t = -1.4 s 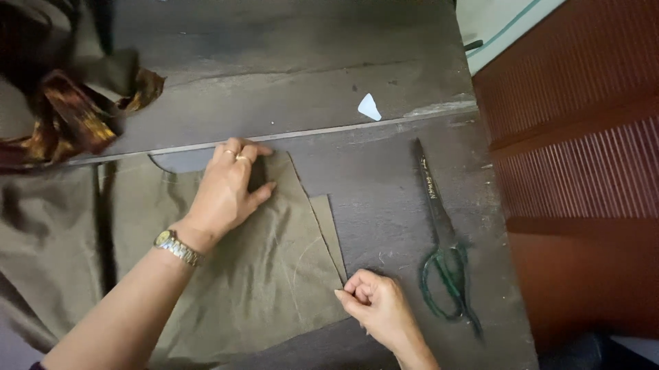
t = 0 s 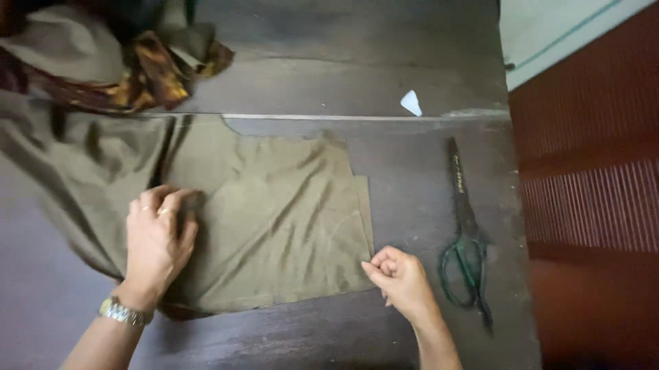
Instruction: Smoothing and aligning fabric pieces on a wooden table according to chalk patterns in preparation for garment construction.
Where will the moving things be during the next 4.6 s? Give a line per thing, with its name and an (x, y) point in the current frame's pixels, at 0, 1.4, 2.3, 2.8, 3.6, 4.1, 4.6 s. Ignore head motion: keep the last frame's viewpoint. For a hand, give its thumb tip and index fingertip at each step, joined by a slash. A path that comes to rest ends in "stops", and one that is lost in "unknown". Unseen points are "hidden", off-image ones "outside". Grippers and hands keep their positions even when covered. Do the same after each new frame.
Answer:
olive fabric piece with chalk markings: (227, 211) (214, 213) (220, 210) (217, 211) (236, 209) (250, 199) (255, 199)
left hand: (189, 219)/(194, 192) (181, 186)/(204, 148) (198, 217)/(213, 193) (309, 240)/(313, 205) (250, 221)/(226, 178) (335, 132)/(333, 116) (313, 157)/(320, 137)

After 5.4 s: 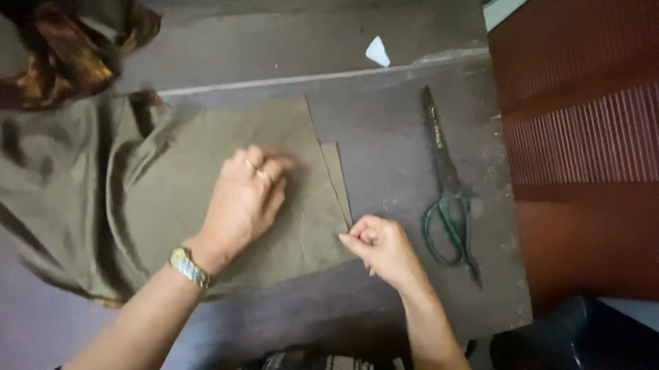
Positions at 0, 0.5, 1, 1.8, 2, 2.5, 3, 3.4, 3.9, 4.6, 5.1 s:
olive fabric piece with chalk markings: (185, 195) (182, 206) (168, 213) (160, 228) (163, 232) (159, 234) (159, 233) (163, 234) (163, 236) (167, 233) (160, 239)
left hand: (281, 184)/(289, 170) (299, 272)/(309, 260) (188, 289)/(195, 276) (160, 335)/(172, 315) (163, 330)/(171, 315) (159, 333)/(162, 327) (160, 332)/(161, 328) (180, 330)/(184, 316) (178, 326)/(187, 305) (190, 322)/(193, 309) (183, 332)/(185, 319)
right hand: (346, 242)/(351, 243) (346, 245)/(350, 247) (343, 244)/(348, 247) (344, 242)/(351, 242) (343, 246)/(350, 244) (341, 250)/(349, 250) (340, 250)/(350, 250) (341, 248)/(350, 248) (338, 248)/(352, 256) (341, 246)/(354, 255) (343, 248)/(358, 257)

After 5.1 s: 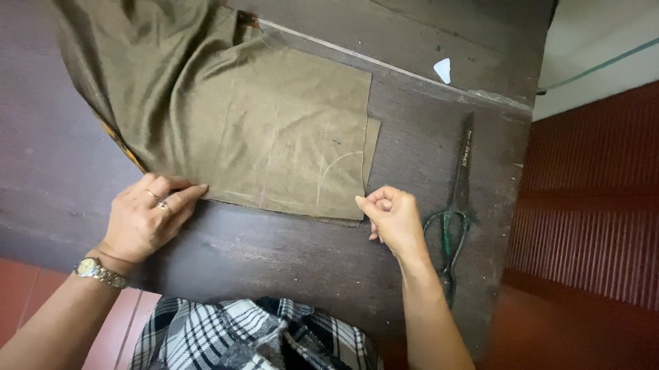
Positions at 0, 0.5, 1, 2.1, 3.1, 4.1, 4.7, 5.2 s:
olive fabric piece with chalk markings: (223, 110) (223, 110) (223, 111) (229, 111) (256, 103) (244, 105) (238, 102) (229, 105)
left hand: (198, 199)/(206, 187) (199, 199)/(206, 189) (200, 201)/(207, 190) (288, 196)/(296, 183) (356, 184)/(360, 172) (367, 189)/(369, 143) (358, 179)/(359, 136) (273, 84)/(272, 43)
right hand: (356, 198)/(365, 211) (352, 199)/(363, 212) (353, 200)/(362, 212) (356, 203)/(361, 209) (377, 184)/(383, 193) (367, 71)/(370, 72) (368, 67)/(372, 56) (328, 110)/(348, 79)

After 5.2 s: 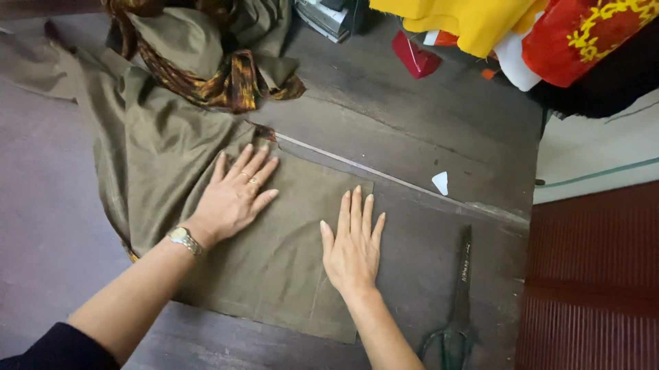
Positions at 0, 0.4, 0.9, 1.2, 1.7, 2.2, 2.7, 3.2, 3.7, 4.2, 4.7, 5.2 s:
olive fabric piece with chalk markings: (232, 216) (233, 213) (243, 216) (245, 215) (251, 218) (256, 218) (262, 217) (263, 216) (266, 211) (257, 213) (248, 212) (240, 210)
left hand: (275, 195)/(278, 159) (266, 189)/(272, 158) (291, 234)/(296, 198) (264, 245)/(264, 208) (291, 287)/(306, 269) (344, 316)/(344, 311) (349, 317)/(352, 310) (360, 249)/(367, 238) (347, 243)/(364, 226) (340, 224)/(358, 210) (335, 212)/(362, 197) (276, 187)/(283, 173)
right hand: (326, 223)/(347, 194) (324, 222)/(347, 195) (410, 228)/(413, 203) (412, 286)/(413, 263) (381, 319)/(370, 308) (386, 323)/(371, 318) (389, 321)/(374, 316) (317, 301)/(351, 264) (312, 301)/(347, 262) (314, 302)/(348, 262) (313, 294)/(344, 255) (335, 213)/(356, 190)

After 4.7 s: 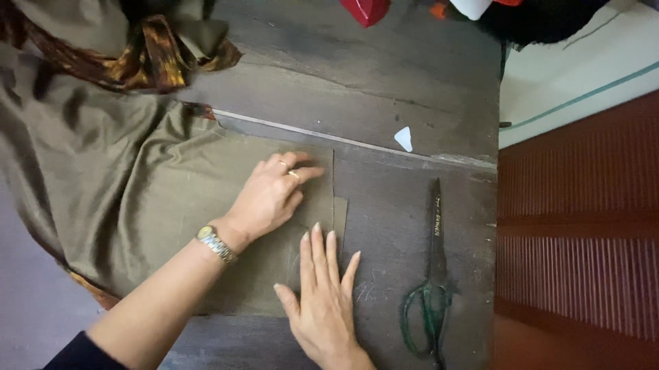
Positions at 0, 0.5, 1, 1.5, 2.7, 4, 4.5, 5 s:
left hand: (292, 190)/(318, 170) (220, 174)/(225, 157) (237, 262)/(234, 218) (236, 256)/(228, 215) (220, 273)/(219, 229) (293, 303)/(296, 290) (317, 307)/(311, 308) (318, 307)/(320, 301)
right hand: (279, 282)/(306, 235) (290, 192)/(311, 163) (286, 258)/(304, 217) (280, 262)/(300, 222) (285, 261)/(303, 222) (362, 266)/(367, 241) stops

